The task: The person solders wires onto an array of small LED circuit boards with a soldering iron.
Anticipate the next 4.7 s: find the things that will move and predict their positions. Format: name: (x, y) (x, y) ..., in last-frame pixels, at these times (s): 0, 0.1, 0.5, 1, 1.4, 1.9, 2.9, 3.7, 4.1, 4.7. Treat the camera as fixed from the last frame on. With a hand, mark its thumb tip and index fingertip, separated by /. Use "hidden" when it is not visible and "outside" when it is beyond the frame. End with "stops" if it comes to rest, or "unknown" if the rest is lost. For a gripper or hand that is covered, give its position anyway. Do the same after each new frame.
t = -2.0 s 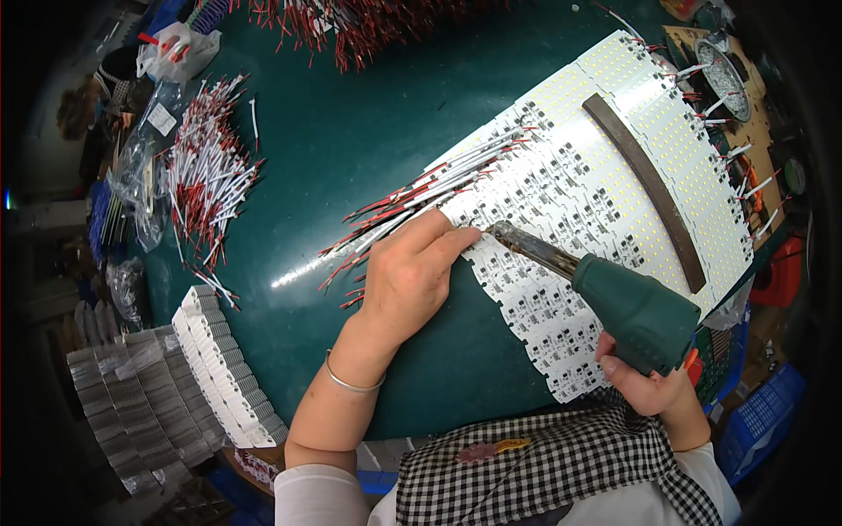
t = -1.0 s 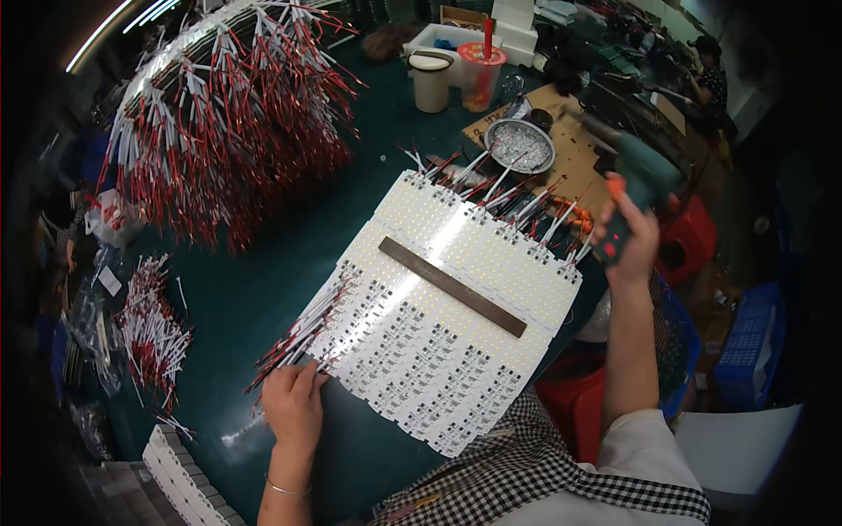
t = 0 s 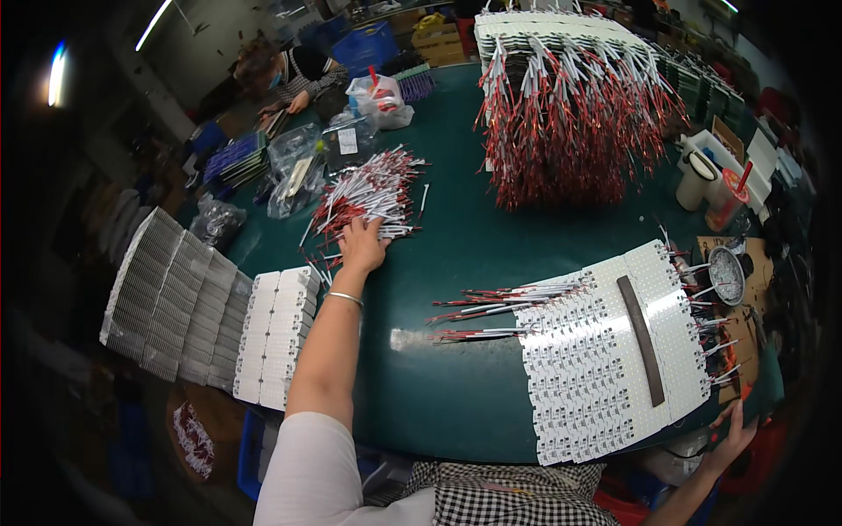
green soldering gun: (764, 381) (764, 385) (751, 390) (746, 391) (773, 364) (765, 406) (664, 401) (639, 393) (628, 393) (653, 386)
bunch of red and white wires: (372, 231) (379, 227) (382, 253) (407, 249) (414, 253) (415, 265) (508, 359) (514, 354) stops
left hand: (387, 242)/(381, 223) (391, 239)/(383, 222) (391, 252)/(392, 246) (418, 257)/(408, 241) (445, 257)/(439, 244) (431, 253)/(430, 248) (510, 356)/(537, 343) (518, 351)/(541, 330) stops
right hand: (742, 403)/(748, 390) (742, 406)/(743, 399) (729, 411)/(741, 389) (717, 421)/(733, 390) (742, 393)/(751, 372) (731, 435)/(747, 401) (639, 449)/(658, 409) (608, 435)/(621, 404) (599, 438)/(609, 404) (620, 418)/(633, 401)

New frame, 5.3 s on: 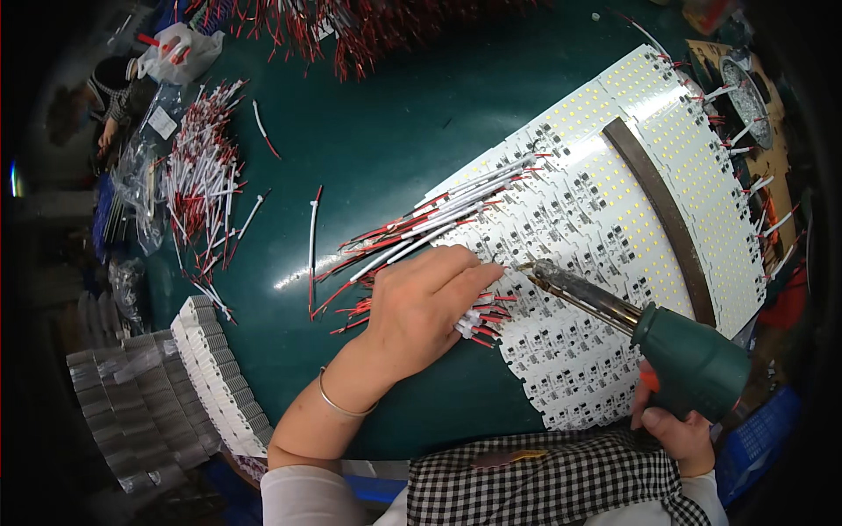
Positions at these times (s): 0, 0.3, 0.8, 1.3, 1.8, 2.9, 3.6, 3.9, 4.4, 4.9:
green soldering gun: (676, 346) (657, 346) (649, 355) (650, 348) (722, 325) (711, 322) (702, 318) (683, 321) (661, 317) (706, 303)
bunch of red and white wires: (450, 316) (449, 317) (450, 316) (450, 315) (452, 316) (469, 305) stops
left hand: (473, 297)/(491, 271) (474, 297)/(492, 271) (472, 293)/(491, 271) (470, 288)/(489, 271) (468, 295)/(490, 274) (474, 283)/(501, 255) stops
right hand: (638, 421)/(648, 355) (625, 419)/(626, 371) (619, 420)/(617, 384) (619, 418)/(626, 379) (680, 410)/(686, 333) (674, 403)/(684, 329) (667, 398)/(679, 327) (648, 403)/(658, 334) (634, 397)/(640, 340) (659, 388)/(660, 327)

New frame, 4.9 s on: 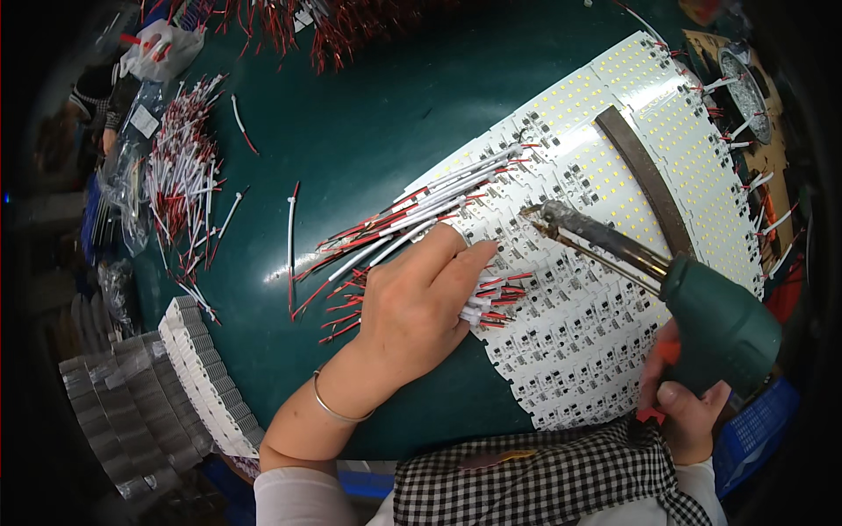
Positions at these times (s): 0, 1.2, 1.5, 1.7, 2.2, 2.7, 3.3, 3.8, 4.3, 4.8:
green soldering gun: (704, 302) (654, 352) (702, 339) (744, 337) (728, 316) (713, 322) (689, 322) (666, 317) (706, 309) (702, 339)
left hand: (464, 287)/(487, 249) (463, 285)/(494, 260) (465, 287)/(496, 259) (462, 290)/(492, 262) (466, 279)/(480, 253) (474, 269)/(505, 241) (476, 273)/(502, 242) (475, 275)/(501, 243) (467, 274)/(503, 247) (471, 274)/(507, 251)
right hand: (654, 391)/(655, 326) (620, 411)/(627, 355) (639, 413)/(661, 346) (685, 416)/(719, 341) (685, 403)/(701, 318) (668, 406)/(690, 323) (647, 406)/(663, 330) (635, 398)/(649, 342) (656, 398)/(671, 323) (656, 417)/(670, 345)

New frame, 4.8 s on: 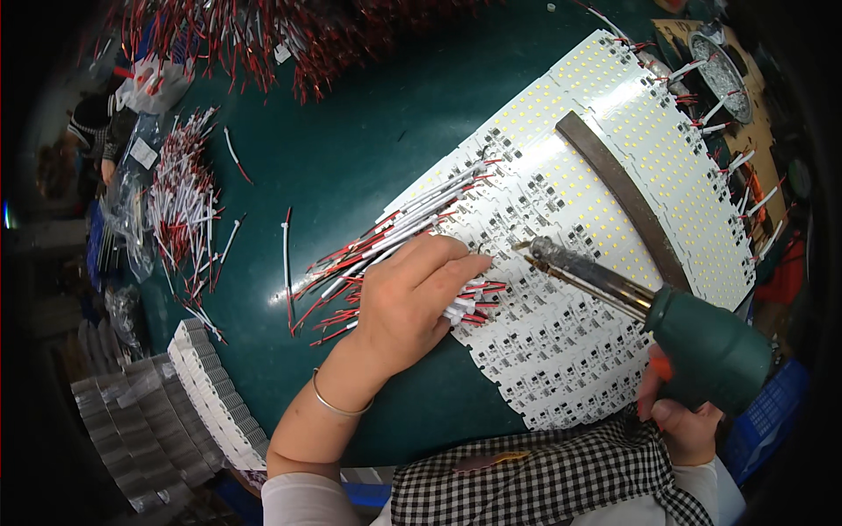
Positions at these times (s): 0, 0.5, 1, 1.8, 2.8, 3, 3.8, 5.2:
green soldering gun: (689, 331) (646, 343) (707, 323) (712, 311) (675, 307) (676, 305) (656, 306) (649, 345)
left hand: (452, 284)/(482, 260) (461, 290)/(483, 262) (461, 290)/(483, 260) (449, 276)/(482, 228) (457, 275)/(483, 241) (461, 275)/(484, 241) (458, 278)/(482, 242) (469, 278)/(486, 248)
right hand: (644, 413)/(657, 339) (621, 404)/(618, 359) (659, 405)/(673, 330) (671, 396)/(685, 315) (635, 396)/(648, 322) (638, 392)/(651, 317) (630, 392)/(634, 338) (623, 395)/(628, 339)

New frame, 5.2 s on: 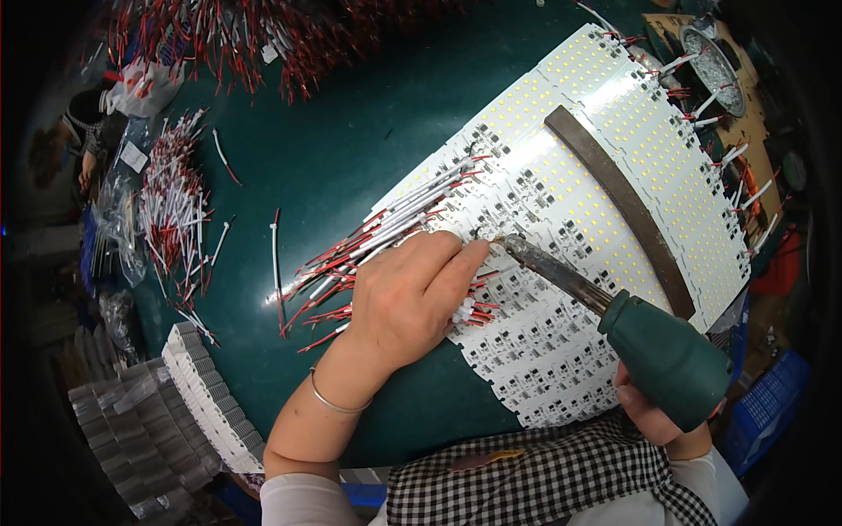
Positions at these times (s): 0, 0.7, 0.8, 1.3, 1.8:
green soldering gun: (645, 339) hidden hidden hidden (718, 294)
bunch of red and white wires: (437, 306) (433, 304) (423, 295) (402, 289) (447, 293)
left hand: (461, 275)/(478, 244) (450, 282)/(471, 249) (447, 270)/(451, 250) (429, 250)/(440, 233) (453, 273)/(487, 229)
right hand: (619, 390)/(624, 333) (798, 344)/(799, 263) unknown

